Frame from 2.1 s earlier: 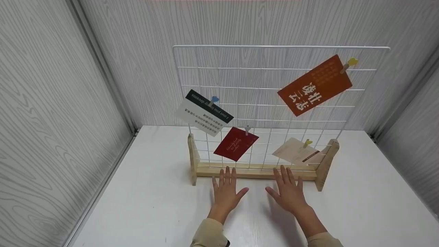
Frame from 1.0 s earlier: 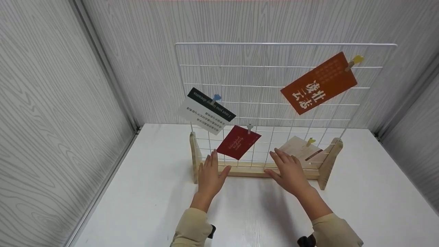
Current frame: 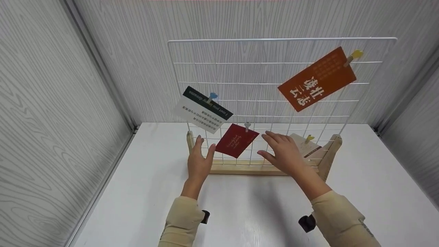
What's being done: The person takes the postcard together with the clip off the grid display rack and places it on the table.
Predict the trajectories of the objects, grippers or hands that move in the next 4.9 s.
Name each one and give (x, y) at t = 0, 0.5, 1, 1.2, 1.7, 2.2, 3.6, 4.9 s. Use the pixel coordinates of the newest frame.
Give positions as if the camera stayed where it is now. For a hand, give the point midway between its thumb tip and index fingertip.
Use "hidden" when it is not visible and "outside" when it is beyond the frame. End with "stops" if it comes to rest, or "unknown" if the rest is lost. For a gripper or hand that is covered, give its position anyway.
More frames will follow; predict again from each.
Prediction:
left hand: (205, 136) (197, 127) (192, 120) (186, 118) (175, 113) (173, 110) stops
right hand: (257, 140) (251, 129) (244, 120) (242, 117) (234, 109) (223, 103) (207, 94) (208, 92)

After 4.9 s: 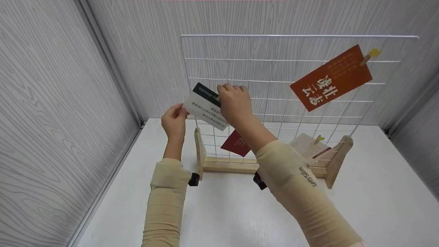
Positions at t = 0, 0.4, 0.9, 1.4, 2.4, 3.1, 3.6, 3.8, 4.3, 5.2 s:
white and green postcard: (210, 107) (210, 107) (210, 106) (210, 108) (206, 112) (202, 119) (200, 126) (200, 129) (195, 136) (194, 152)
wooden clip with blue top: hidden hidden (220, 97) (219, 98) (231, 97) (238, 99) (249, 107) (253, 109) (265, 120) (273, 145)
left hand: (182, 103) (182, 103) (181, 103) (182, 106) (175, 110) (172, 116) (170, 120) (170, 122) (167, 129) (165, 141)
right hand: (218, 89) (218, 90) (221, 92) (224, 96) (235, 96) (240, 96) (250, 104) (255, 107) (265, 118) (273, 142)

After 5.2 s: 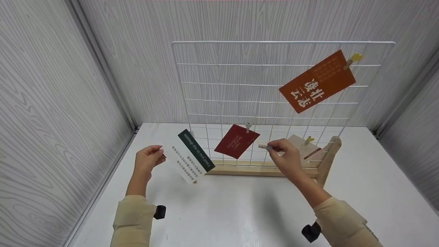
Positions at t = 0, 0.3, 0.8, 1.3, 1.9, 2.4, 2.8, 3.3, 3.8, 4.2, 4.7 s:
white and green postcard: (188, 156) (187, 162) (188, 169) (187, 176) (185, 186) (180, 192) (176, 196) (175, 199) stops
wooden clip with blue top: (265, 147) (266, 153) (269, 161) (273, 169) (277, 180) (295, 189) (312, 194) (323, 200) (334, 205) (344, 209) (349, 210)
left hand: (159, 146) (160, 150) (162, 156) (162, 161) (164, 166) (160, 170) (158, 171) (158, 173) stops
right hand: (265, 144) (266, 150) (269, 158) (272, 166) (277, 178) (295, 186) (311, 190) (323, 194) (335, 198) (345, 202) (353, 205)

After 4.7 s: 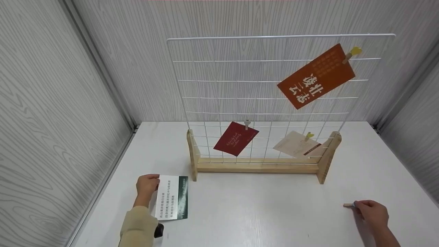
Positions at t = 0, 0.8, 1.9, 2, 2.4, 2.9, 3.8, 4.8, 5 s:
left hand: (156, 174) (157, 176) (158, 177) (158, 177) (159, 176) (155, 175) (144, 161) (132, 125) (133, 120)
right hand: (354, 200) (356, 202) (358, 203) (358, 203) (358, 204) (364, 205) (383, 187) (397, 145) (398, 137)

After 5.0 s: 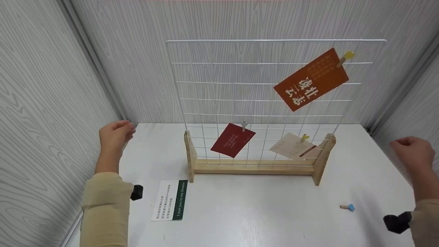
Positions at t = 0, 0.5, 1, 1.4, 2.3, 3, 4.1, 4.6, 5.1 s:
left hand: (130, 121) (138, 110) (151, 99) (167, 93) (211, 89) (239, 87) (263, 86) (266, 86) (269, 87)
right hand: (390, 139) (399, 117) (399, 103) (394, 89) (383, 66) (367, 57) (350, 48) (344, 48) (341, 49)

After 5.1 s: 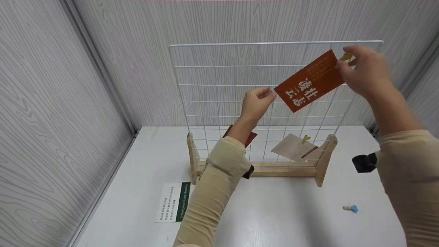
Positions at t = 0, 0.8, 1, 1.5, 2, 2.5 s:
right hand: (339, 50) (345, 49) (344, 50) (345, 53) (346, 57) (349, 60)

